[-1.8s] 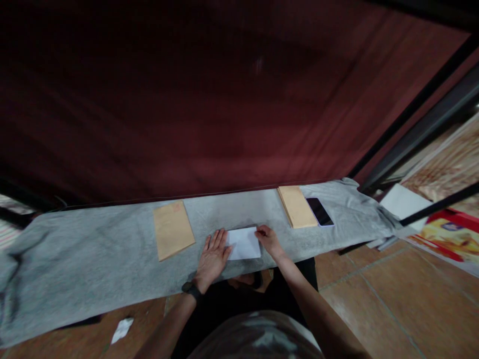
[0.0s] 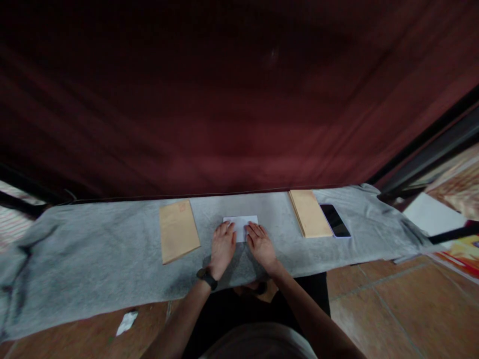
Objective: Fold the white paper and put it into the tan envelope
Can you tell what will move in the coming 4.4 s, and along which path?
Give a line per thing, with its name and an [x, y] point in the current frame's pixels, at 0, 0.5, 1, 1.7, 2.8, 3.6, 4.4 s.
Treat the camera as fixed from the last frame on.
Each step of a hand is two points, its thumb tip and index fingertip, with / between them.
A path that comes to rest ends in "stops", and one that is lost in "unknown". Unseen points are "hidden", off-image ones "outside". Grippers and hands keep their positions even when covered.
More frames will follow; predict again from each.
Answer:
left hand: [232, 234]/[234, 228] [246, 239]/[247, 225] [246, 238]/[248, 225] [248, 233]/[250, 221] [240, 237]/[240, 224] [238, 236]/[230, 217] [229, 222]/[229, 223]
right hand: [249, 237]/[244, 228] [254, 231]/[252, 221] [255, 240]/[252, 229] [258, 245]/[254, 233] [256, 230]/[257, 218] [257, 235]/[251, 231] [259, 220]/[256, 214]

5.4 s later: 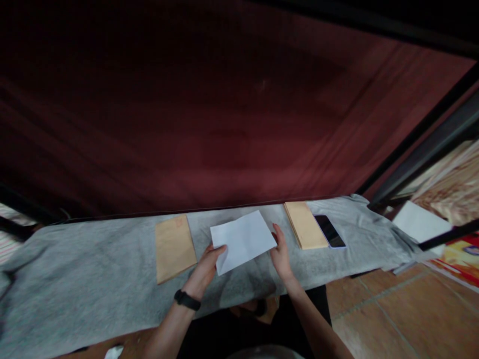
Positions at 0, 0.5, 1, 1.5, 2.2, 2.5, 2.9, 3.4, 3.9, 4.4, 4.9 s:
white paper: [242, 240] [247, 246] [244, 248] [239, 250] [241, 250] [240, 251] [238, 252] [240, 258] [241, 252] [241, 249] [240, 247]
left hand: [229, 249]/[229, 242] [223, 236]/[219, 231] [234, 257]/[223, 242] [228, 259]/[228, 245] [243, 253]/[239, 238] [241, 268]/[242, 250] [241, 288]/[242, 263] [227, 291]/[238, 279] [221, 267]/[226, 261] [224, 258]/[223, 245] [226, 251]/[226, 246]
right hand: [270, 242]/[273, 226] [265, 246]/[264, 245] [261, 257]/[263, 252] [260, 263]/[255, 259] [259, 264]/[255, 262] [258, 263]/[254, 262] [262, 268]/[255, 263] [265, 280]/[249, 276] [261, 267]/[254, 263] [259, 258]/[257, 244] [256, 256]/[248, 252]

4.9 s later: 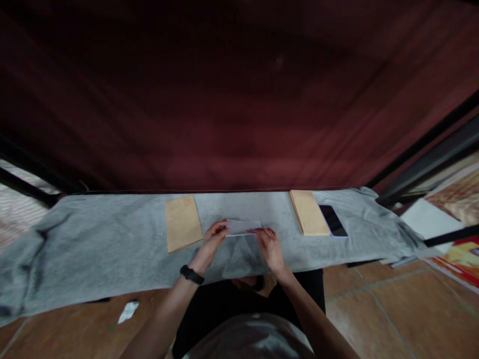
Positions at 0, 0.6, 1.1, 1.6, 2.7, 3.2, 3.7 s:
white paper: [243, 227] [243, 232] [251, 237] [263, 237] [250, 238] stops
left hand: [230, 229]/[230, 225] [231, 224]/[230, 231] [240, 231]/[238, 230] [243, 240]/[250, 237] [250, 249]/[250, 233] [251, 255]/[251, 239] [254, 264]/[253, 243]
right hand: [259, 236]/[251, 232] [260, 225]/[256, 224] [259, 236]/[258, 233] [267, 232]/[265, 230] [262, 241]/[257, 232] [253, 244]/[253, 230] [255, 237]/[253, 227]

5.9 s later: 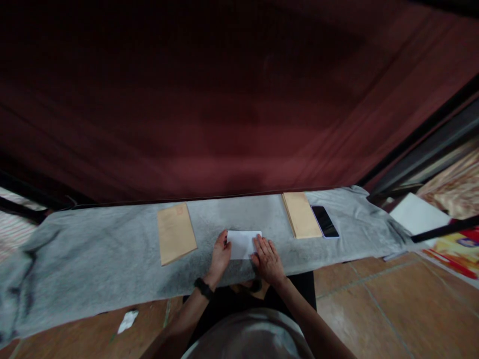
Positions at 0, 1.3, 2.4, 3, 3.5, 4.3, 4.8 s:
white paper: [244, 244] [248, 226] [243, 244] stops
right hand: [254, 257]/[254, 240] [262, 233]/[259, 235] [246, 257]/[243, 244] [254, 254]/[251, 242] [252, 255]/[249, 243] [258, 256]/[255, 243] [260, 261]/[258, 246]

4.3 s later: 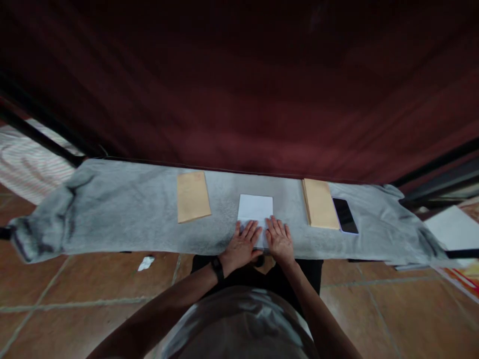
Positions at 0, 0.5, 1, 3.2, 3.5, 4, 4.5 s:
white paper: [254, 220] [254, 222] [254, 220] hidden [270, 220] stops
tan envelope: [193, 195] [193, 195] [193, 195] [199, 198] [237, 211] [247, 223] [246, 226]

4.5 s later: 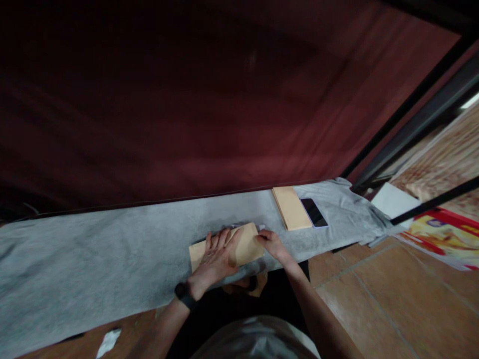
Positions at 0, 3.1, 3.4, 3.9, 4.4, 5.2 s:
white paper: [248, 237] [248, 237] [255, 224] [258, 218] [255, 230] [256, 232]
tan envelope: [226, 250] [213, 253] [207, 249] [205, 248] [204, 248] [211, 249]
left hand: [238, 266]/[239, 231] [218, 263]/[221, 235] [214, 257]/[213, 229] [213, 257]/[209, 229] [213, 258]/[210, 230] [217, 260]/[214, 230]
right hand: [256, 238]/[255, 242] [253, 234]/[252, 234] [264, 228]/[272, 226] [270, 222]/[272, 222] [265, 223]/[264, 223] [259, 226]/[260, 227]

